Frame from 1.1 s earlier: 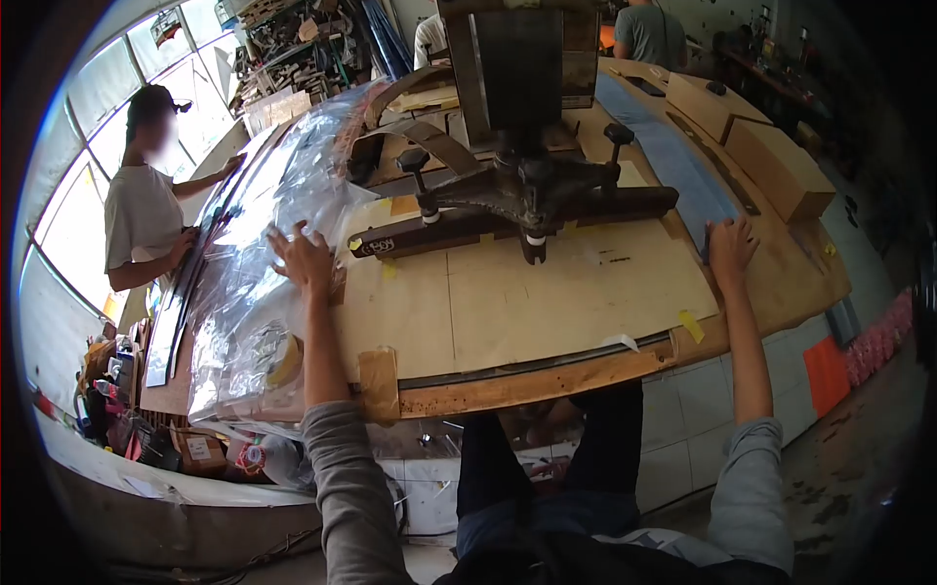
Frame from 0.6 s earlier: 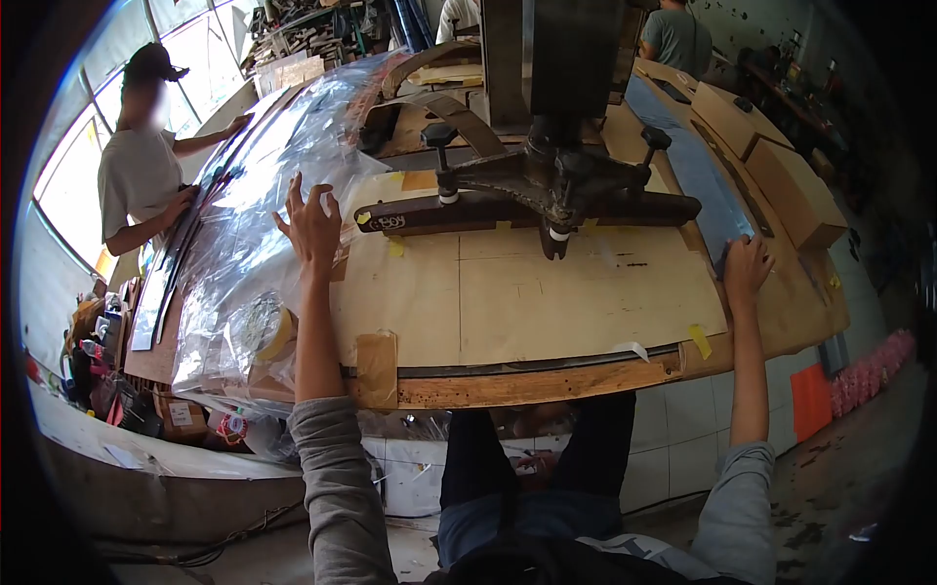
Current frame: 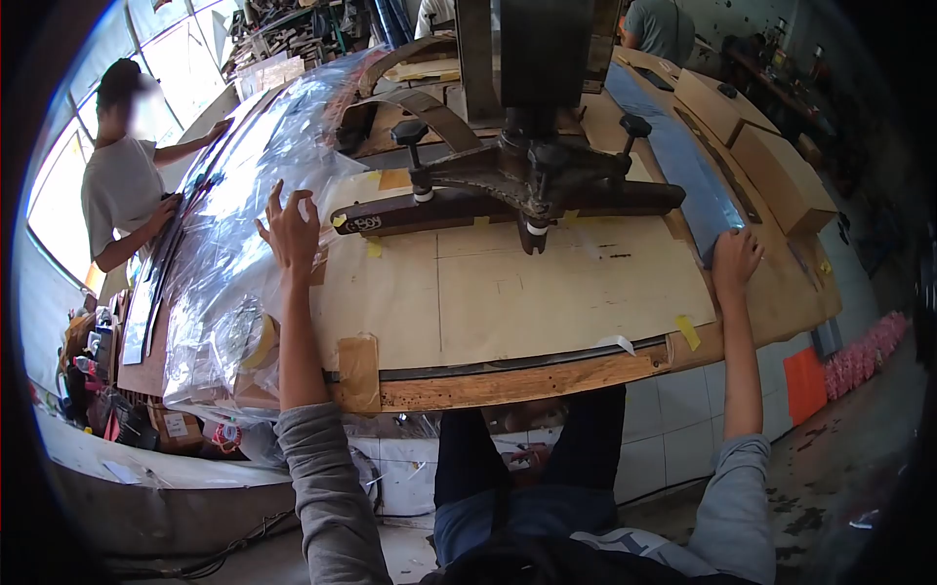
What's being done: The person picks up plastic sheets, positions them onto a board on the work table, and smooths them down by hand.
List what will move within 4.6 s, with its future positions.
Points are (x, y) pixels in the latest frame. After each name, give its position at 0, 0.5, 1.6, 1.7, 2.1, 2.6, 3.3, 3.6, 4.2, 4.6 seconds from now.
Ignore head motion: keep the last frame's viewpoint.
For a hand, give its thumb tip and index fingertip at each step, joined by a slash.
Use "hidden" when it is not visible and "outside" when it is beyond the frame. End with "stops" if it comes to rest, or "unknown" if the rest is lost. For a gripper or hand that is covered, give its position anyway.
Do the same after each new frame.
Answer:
clear plastic sheet: (688, 168) (688, 169) (689, 171) (689, 171) (692, 173) (692, 170) (691, 172) (691, 170) (727, 164) (737, 167)
clear plastic sheet: (278, 278) (277, 277) (281, 279) (282, 280) (283, 282) (277, 269) (268, 272) (245, 278) stops
left hand: (306, 202)/(306, 195) (306, 203)/(307, 196) (307, 202)/(308, 198) (307, 202)/(308, 198) (305, 201)/(307, 197) (306, 203)/(307, 200) (330, 196)/(334, 187) (537, 381)/(550, 323) (537, 366)/(528, 310) unknown
right hand: (730, 237)/(733, 237) (728, 242)/(731, 246) (731, 248)/(735, 251) (730, 246)/(734, 249) (728, 244)/(734, 248) (693, 174)/(701, 176) (690, 180)/(712, 183) (706, 222)/(729, 228) (727, 84)/(728, 85) (790, 15)/(773, 5)

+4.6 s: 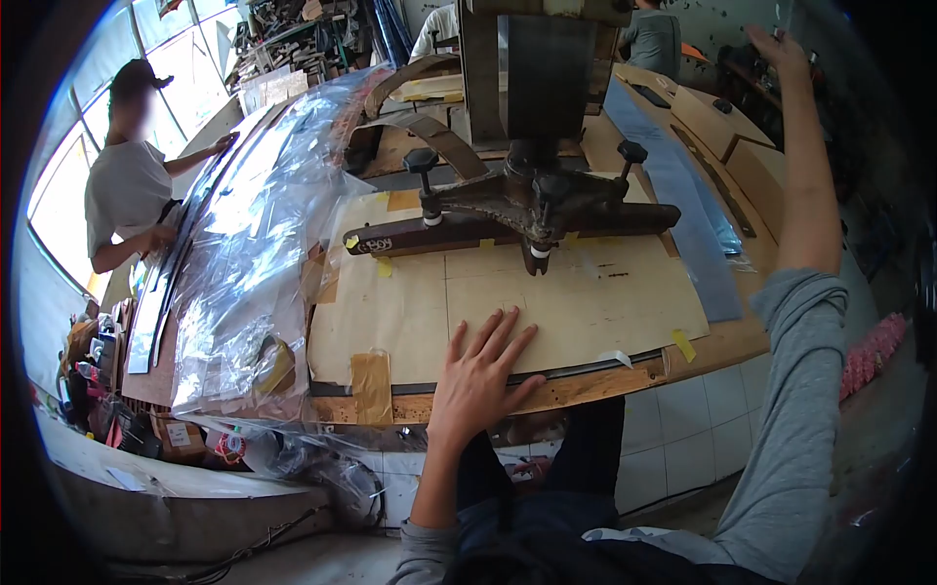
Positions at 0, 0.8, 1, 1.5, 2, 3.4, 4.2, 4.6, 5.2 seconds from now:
clear plastic sheet: (732, 183) (523, 388) (530, 369) (493, 477) (460, 502) (544, 431) (536, 408) (534, 408) (530, 403)
right hand: (783, 30)/(766, 21) (531, 426)/(526, 424) (609, 398)/(603, 371) (582, 375)/(613, 314) (526, 354)/(547, 304) (585, 383)/(582, 359) (577, 348)/(571, 325) (569, 337)/(565, 312) (564, 333)/(562, 310)

